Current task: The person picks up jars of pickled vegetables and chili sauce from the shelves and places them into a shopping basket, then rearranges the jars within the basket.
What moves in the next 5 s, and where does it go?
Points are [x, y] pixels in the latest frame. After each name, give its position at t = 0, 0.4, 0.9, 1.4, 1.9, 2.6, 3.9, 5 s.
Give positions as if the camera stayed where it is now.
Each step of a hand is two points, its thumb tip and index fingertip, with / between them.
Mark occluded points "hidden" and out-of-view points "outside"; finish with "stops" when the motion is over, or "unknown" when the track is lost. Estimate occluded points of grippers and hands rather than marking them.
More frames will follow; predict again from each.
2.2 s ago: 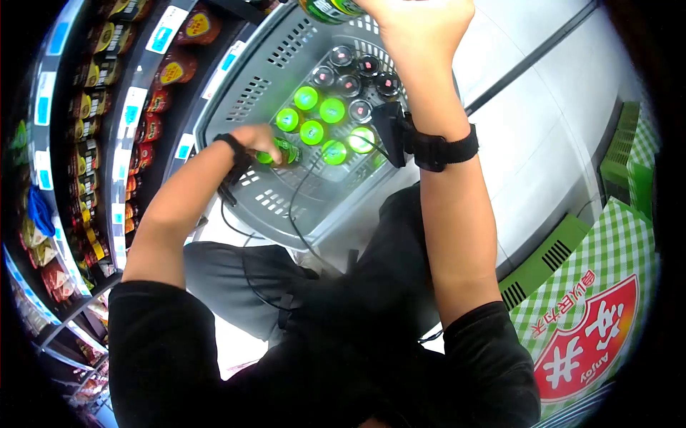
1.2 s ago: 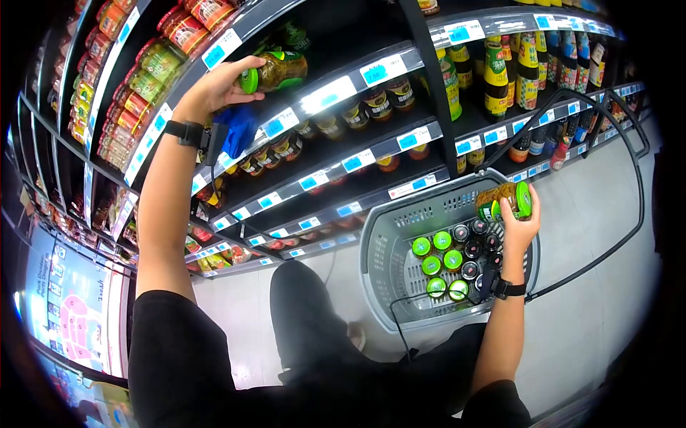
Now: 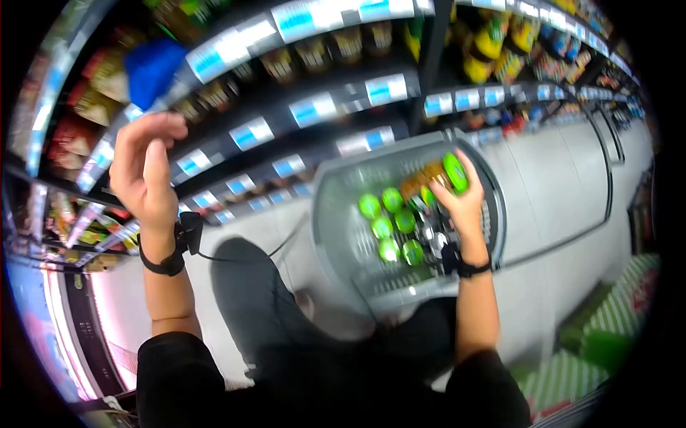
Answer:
green-lidded pickle jar: [437, 179] [373, 214] [352, 230] [346, 222] [334, 220] stops
green-lidded pickle jar: hidden hidden hidden hidden hidden hidden [379, 256] [340, 244]
left hand: [154, 140]/[164, 117] [290, 166]/[298, 167] [282, 163]/[290, 160] [292, 162]/[303, 159] [298, 160]/[309, 156] [281, 169]/[291, 165] [289, 169]/[299, 165] [309, 165]/[315, 162]
right hand: [434, 186]/[455, 154] [371, 227]/[377, 194] [354, 240]/[346, 222] [350, 232]/[346, 218] outside outside [369, 257]/[350, 242] [310, 232]/[308, 228]

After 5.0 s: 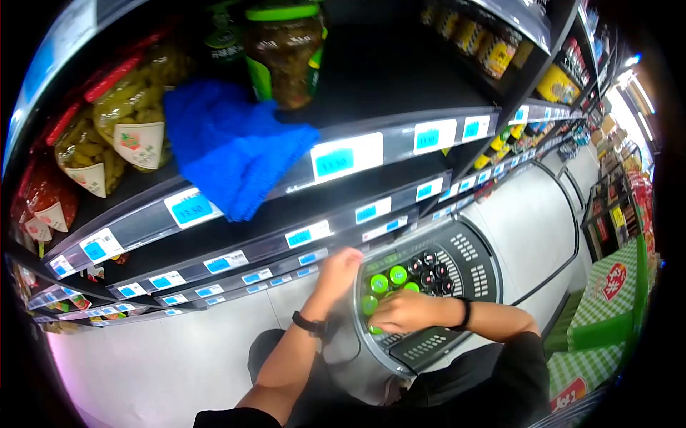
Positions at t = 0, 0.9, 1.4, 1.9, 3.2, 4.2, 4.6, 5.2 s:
green-lidded pickle jar: [284, 53] [284, 53] [284, 53] hidden hidden [284, 56] [497, 156] [464, 269]
right hand: [384, 326]/[380, 323] [350, 32]/[345, 16] [335, 21]/[337, 18] unknown

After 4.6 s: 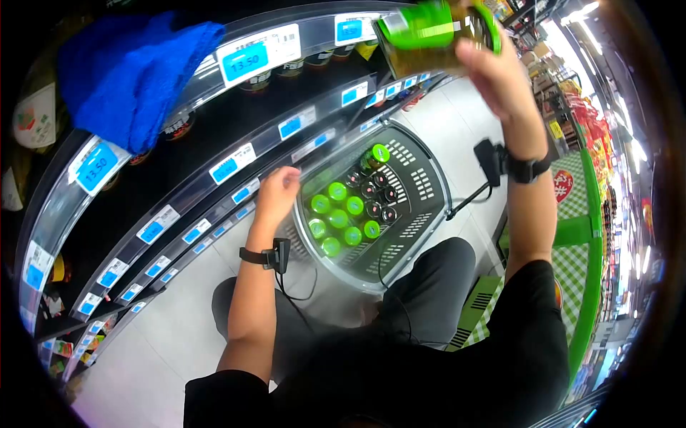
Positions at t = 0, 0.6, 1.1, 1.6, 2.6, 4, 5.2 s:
green-lidded pickle jar: [434, 37] [404, 175] [395, 170] stops
green-lidded pickle jar: outside outside outside outside outside [403, 188] [406, 187]
left hand: [295, 179]/[296, 172] [294, 186]/[295, 181] [296, 187]/[298, 181] [299, 187]/[299, 182] [299, 205]/[294, 197] [302, 201]/[299, 191] [304, 202]/[299, 192]
right hand: [456, 47]/[447, 6] [390, 178]/[412, 168] [380, 174]/[405, 163] [414, 184]/[390, 172] outside [392, 195]/[414, 183] [401, 191]/[419, 175]

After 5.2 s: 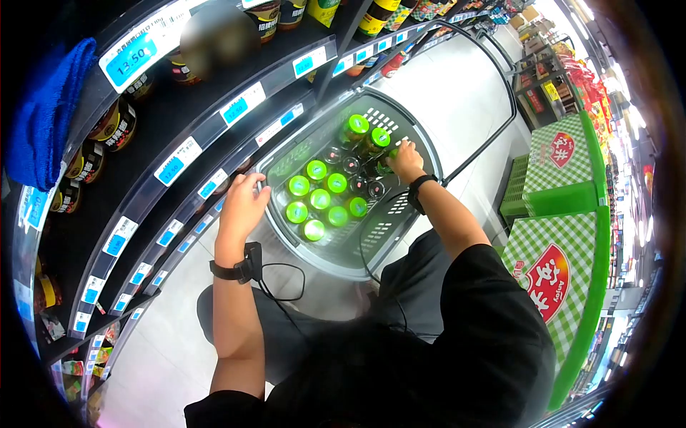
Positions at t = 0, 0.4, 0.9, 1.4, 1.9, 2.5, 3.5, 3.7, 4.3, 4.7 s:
green-lidded pickle jar: hidden hidden hidden hidden [193, 19] [340, 138] stops
left hand: [268, 189]/[262, 178] [268, 193]/[262, 182] [255, 182]/[253, 172] [242, 179]/[244, 172] [238, 183]/[236, 174] [242, 180]/[241, 171] [257, 180]/[255, 172] [255, 180]/[253, 172] [250, 183]/[248, 177] [233, 184]/[230, 178]
right hand: [385, 163]/[405, 144] [389, 158]/[405, 144] outside unknown

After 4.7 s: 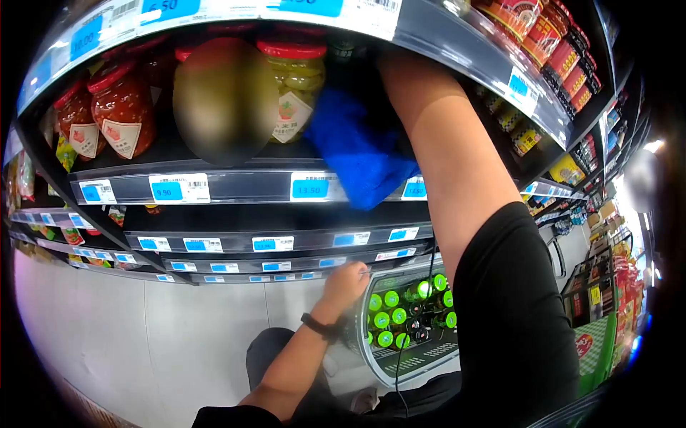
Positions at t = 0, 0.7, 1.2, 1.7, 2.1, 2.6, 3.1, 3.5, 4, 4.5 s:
green-lidded pickle jar: [343, 48] [472, 141] [448, 296] [428, 307] stops
left hand: [368, 275]/[364, 270] [371, 273]/[369, 269] [385, 284]/[381, 276] [384, 287]/[382, 280] [383, 288]/[382, 281] [383, 287]/[382, 280] [381, 284]/[384, 282] [520, 310]/[522, 306] unknown
right hand: [354, 60]/[362, 54] [475, 155]/[498, 122] [438, 303]/[459, 287] [416, 309]/[438, 302] [417, 308]/[441, 305] [425, 309]/[449, 301] [561, 275]/[556, 274] [642, 271]/[639, 272] unknown

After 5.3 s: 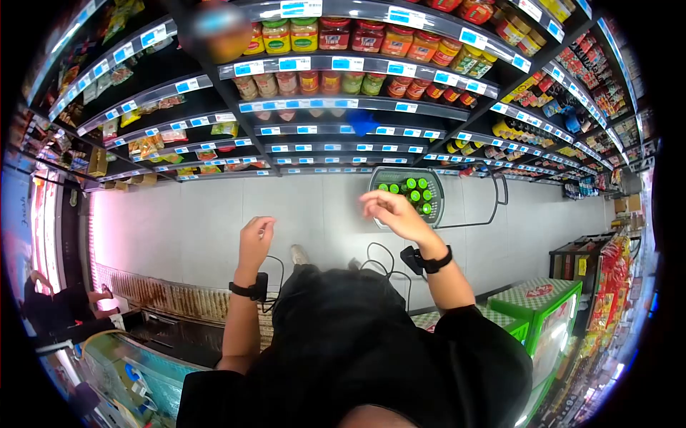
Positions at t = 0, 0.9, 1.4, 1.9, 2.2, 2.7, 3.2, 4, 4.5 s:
blue cloth: [361, 122] [361, 117] [416, 125] [402, 127] stops
red-lidded jar of green peppers: hidden [338, 111] [338, 111] [338, 111] [336, 111] [357, 118] [388, 183] [413, 214] [411, 211]
red-lidded jar of green peppers: hidden [316, 111] [316, 111] [316, 111] [316, 111] [316, 111] [327, 126] [346, 154] [406, 186]
left hand: [272, 223]/[274, 220] [313, 209]/[315, 208] [316, 202]/[317, 201] [318, 200]/[319, 198] [309, 201]/[310, 199] [316, 147]/[307, 136] [312, 107]/[304, 97] [345, 163]/[334, 145] [405, 197]/[398, 178]
right hand: [372, 210]/[362, 202] [369, 117]/[367, 111] [418, 118]/[416, 115] [358, 119]/[364, 109] [328, 111]/[332, 100] [345, 121]/[365, 110] [379, 184]/[396, 175] [409, 206]/[420, 213] [409, 211]/[419, 207]

